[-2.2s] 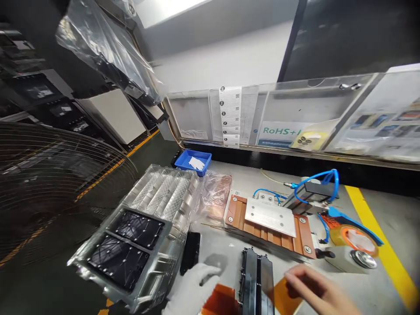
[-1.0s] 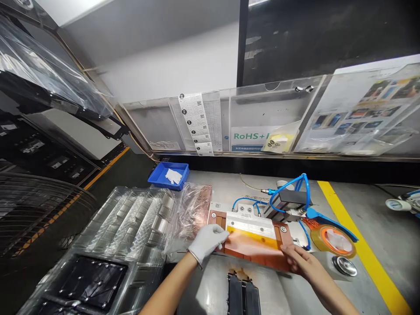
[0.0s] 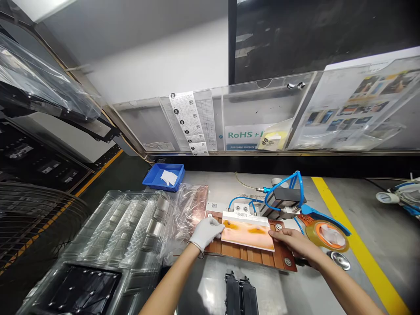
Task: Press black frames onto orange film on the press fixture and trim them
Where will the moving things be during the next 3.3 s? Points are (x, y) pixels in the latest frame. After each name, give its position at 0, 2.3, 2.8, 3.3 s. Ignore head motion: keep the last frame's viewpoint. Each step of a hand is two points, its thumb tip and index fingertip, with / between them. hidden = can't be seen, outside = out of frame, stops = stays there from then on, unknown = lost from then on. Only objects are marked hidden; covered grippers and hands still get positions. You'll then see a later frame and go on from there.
black rectangular frame: (232, 295) (248, 244) (246, 229) (246, 228)
left hand: (223, 224)/(220, 229) (246, 268)/(245, 266) (245, 262)/(244, 252) (260, 262)/(258, 236)

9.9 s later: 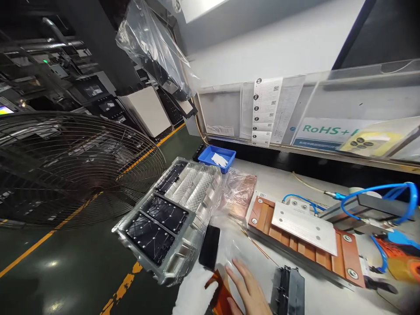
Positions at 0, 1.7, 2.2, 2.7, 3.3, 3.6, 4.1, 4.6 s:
orange film sheet: (220, 296) (263, 286) (313, 283) (318, 294) (326, 310) (312, 263) (319, 253) (305, 229)
right hand: (235, 296)/(224, 267) (279, 279)/(276, 290) (348, 279)/(340, 277) unknown

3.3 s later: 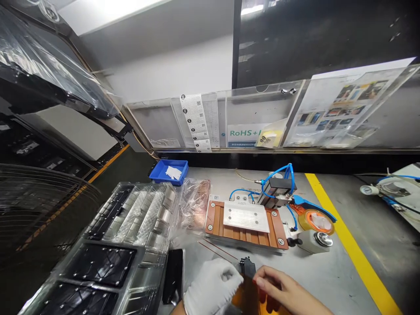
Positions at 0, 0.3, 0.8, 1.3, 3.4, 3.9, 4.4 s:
black rectangular frame: (248, 284) (248, 284) (248, 284) (248, 284) (245, 250) (247, 222) (246, 217)
orange film sheet: (264, 296) (250, 255) (256, 241) (247, 220) (246, 220) hidden hidden
left hand: (236, 275)/(237, 283) (222, 238)/(222, 246) (228, 226)/(227, 234) (226, 210)/(222, 216) (245, 252)/(243, 246) (241, 234)/(245, 232) (252, 236)/(254, 224)
right hand: (256, 276)/(257, 285) (294, 250)/(289, 258) (285, 232)/(281, 246) unknown

